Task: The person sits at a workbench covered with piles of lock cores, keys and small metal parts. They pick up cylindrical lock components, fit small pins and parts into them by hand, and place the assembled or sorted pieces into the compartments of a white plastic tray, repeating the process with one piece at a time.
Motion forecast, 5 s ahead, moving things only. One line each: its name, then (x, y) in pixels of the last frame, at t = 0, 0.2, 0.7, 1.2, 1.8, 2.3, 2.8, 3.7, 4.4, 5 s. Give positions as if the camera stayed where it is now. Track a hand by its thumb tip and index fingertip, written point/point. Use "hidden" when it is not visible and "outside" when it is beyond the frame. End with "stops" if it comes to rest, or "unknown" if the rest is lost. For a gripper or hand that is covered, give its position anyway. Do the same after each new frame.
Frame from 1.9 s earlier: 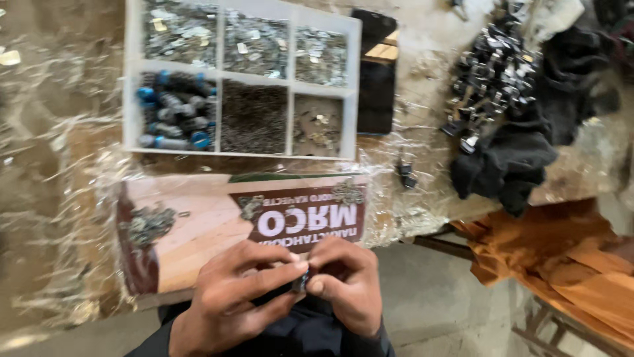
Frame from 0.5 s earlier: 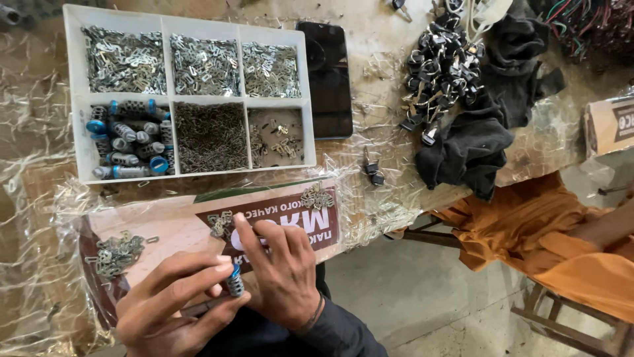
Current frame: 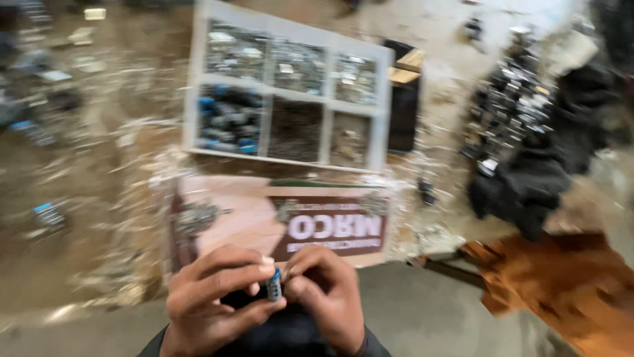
grey lock cylinder with blue cap: (274, 285) (178, 262) (209, 277) (295, 287) (307, 288) (319, 294) (322, 288) (316, 286) (320, 288) (326, 288)
left hand: (275, 297)/(261, 268) (194, 276)/(163, 250) (220, 289)/(194, 264) (296, 301)/(291, 269) (305, 305)/(306, 266) (312, 308)/(319, 276) (318, 304)/(322, 269) (314, 302)/(319, 268) (318, 303)/(318, 267) (323, 306)/(326, 269)
right hand: (287, 284)/(291, 270) (249, 271)/(250, 249) (267, 279)/(264, 248) (316, 274)/(325, 273) (314, 284)/(325, 282) (331, 270)/(344, 254) (317, 267)/(359, 232) (350, 227)/(356, 223) (325, 311)/(332, 298) (331, 295)/(340, 289)

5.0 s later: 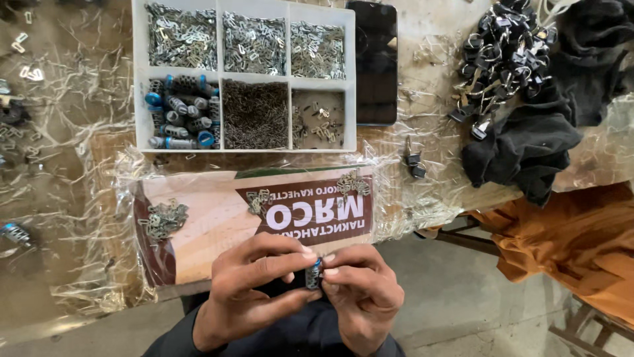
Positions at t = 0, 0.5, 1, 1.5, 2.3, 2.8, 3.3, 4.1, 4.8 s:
grey lock cylinder with blue cap: (313, 275) (314, 275) (275, 271) (257, 269) (283, 275) (286, 276) (279, 275) (283, 280) (286, 273)
left hand: (314, 293)/(310, 255) (312, 288)/(313, 257) (277, 286)/(267, 252) (262, 282)/(248, 248) (284, 292)/(273, 256) (287, 294)/(278, 258) (282, 290)/(270, 260) (280, 295)/(274, 257) (285, 289)/(276, 255)
right hand: (323, 280)/(330, 274) (319, 280)/(325, 275) (295, 257)/(303, 238) (289, 270)/(289, 242) (302, 278)/(306, 265) (305, 279)/(307, 272) (301, 251)/(308, 238) (295, 305)/(303, 297) (306, 277)/(310, 271)

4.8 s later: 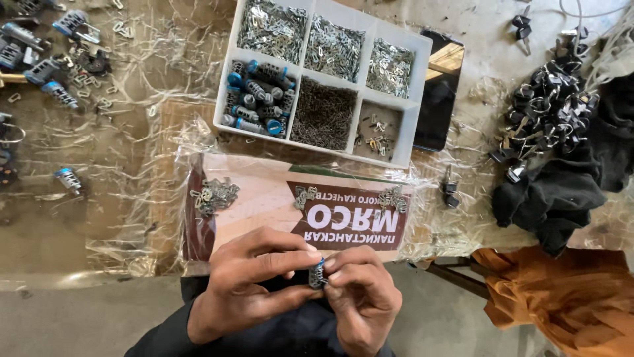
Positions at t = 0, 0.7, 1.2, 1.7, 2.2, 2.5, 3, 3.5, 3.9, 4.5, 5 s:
grey lock cylinder with blue cap: (317, 275) (286, 267) (193, 238) (280, 270) (306, 277) (305, 271) (316, 272) (321, 278) (321, 280) (343, 271) (315, 247)
black-headed keys on a ring: (450, 193) (450, 193) (450, 193) (450, 193) (450, 193) (450, 193) (450, 193) (450, 193) (450, 193) (450, 193) (446, 207)
left hand: (311, 290)/(313, 255) (285, 282)/(278, 245) (206, 253)/(178, 221) (282, 283)/(273, 251) (308, 291)/(303, 258) (307, 285)/(302, 253) (315, 286)/(314, 255) (317, 296)/(319, 258) (317, 293)/(319, 260) (320, 279)/(335, 261) (311, 256)/(315, 237)
right hand: (327, 282)/(333, 278) (310, 260)/(319, 254) (262, 245)/(264, 233) (303, 275)/(301, 253) (344, 248)/(367, 232) (335, 254)/(381, 221) (330, 273)/(340, 263) (330, 287)/(345, 283) (329, 285)/(337, 282) (347, 287)/(354, 268) (440, 219)/(453, 211)

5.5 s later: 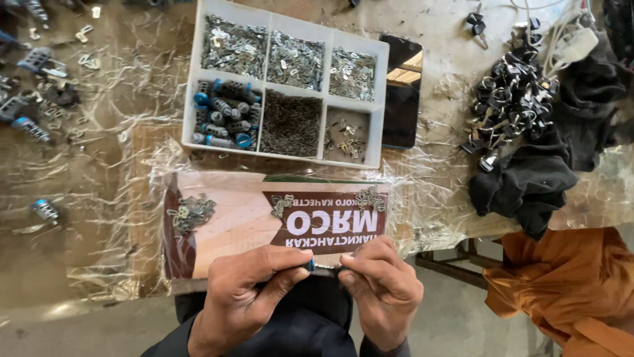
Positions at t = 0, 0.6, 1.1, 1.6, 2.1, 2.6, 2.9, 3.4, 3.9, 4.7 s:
grey lock cylinder with blue cap: (306, 265) (302, 273) (305, 268) (301, 267) (301, 263) (303, 257) (192, 228) (300, 250) (305, 254) (257, 236)
black-headed keys on a ring: (342, 268) (315, 267) (326, 258) (323, 261) (321, 259) (320, 252) (402, 231) (350, 222) stops
left hand: (300, 272)/(303, 254) (289, 275)/(295, 259) (306, 279)/(288, 253) (301, 277)/(287, 261) (299, 274)/(286, 260) (291, 265)/(295, 248) (237, 245)/(231, 225) (294, 260)/(298, 237) (295, 268)/(297, 228) (259, 244)/(246, 207)
right hand: (335, 273)/(345, 257) (314, 270)/(322, 256) (326, 271)/(332, 254) (320, 269)/(328, 252) (318, 268)/(326, 252) (317, 261)/(321, 246) (393, 228)/(394, 218) (346, 242)/(356, 234) (308, 271)/(307, 254) (306, 248)/(310, 240)

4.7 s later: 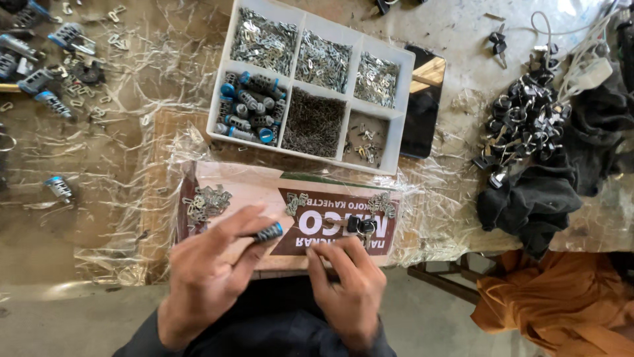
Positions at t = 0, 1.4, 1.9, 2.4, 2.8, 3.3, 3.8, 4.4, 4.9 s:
grey lock cylinder with blue cap: (267, 233) (302, 249) (320, 268) (319, 310) (321, 317) (315, 282) (282, 258) (259, 244) (255, 244)
black-headed keys on a ring: (361, 226) (361, 226) (361, 226) (361, 226) (361, 226) (361, 226) (357, 266) (358, 271) (325, 269)
left hand: (267, 241)/(259, 203) (293, 256)/(299, 223) (313, 277)/(322, 251) (312, 321)/(339, 259) (317, 335)/(346, 261) (305, 295)/(320, 266) (278, 254)/(293, 237) (278, 242)/(297, 232) (275, 238)/(292, 229)
right hand: (312, 249)/(318, 241) (348, 270)/(371, 254) (331, 291)/(344, 289) (328, 299)/(336, 293) (320, 309)/(329, 301) (372, 252)/(375, 236) (346, 268)/(357, 255) (337, 273)/(340, 258) (304, 263)/(308, 251)

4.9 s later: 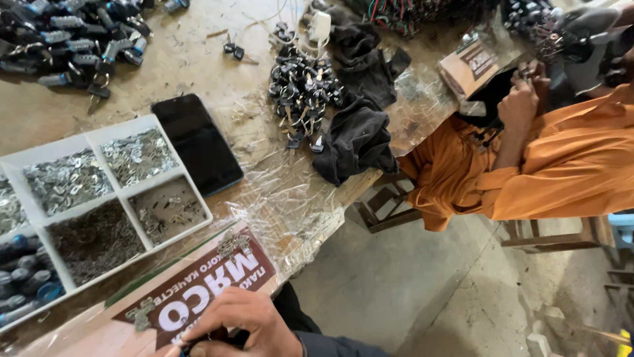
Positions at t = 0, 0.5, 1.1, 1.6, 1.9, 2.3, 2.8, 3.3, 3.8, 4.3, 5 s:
black-headed keys on a ring: (213, 338) (209, 336) (203, 345) (199, 347) (198, 345) (199, 330) hidden hidden hidden hidden hidden
left hand: (200, 328)/(211, 305) (200, 325)/(212, 303) (198, 325)/(207, 302) (185, 333)/(189, 313) (177, 343)/(179, 327) (182, 349)/(170, 341) outside (133, 352)/(106, 349) (163, 330)/(140, 302) (158, 338)/(156, 296) (17, 258)/(14, 243)
right hand: (198, 346)/(195, 334) (204, 343)/(198, 334) (203, 348)/(196, 337) (200, 345)/(194, 334) (199, 342)/(193, 332) (204, 332)/(197, 324) (163, 188)/(160, 123) (215, 330)/(206, 322) (199, 327)/(191, 308) (206, 314)/(201, 300) (185, 303)/(179, 282)

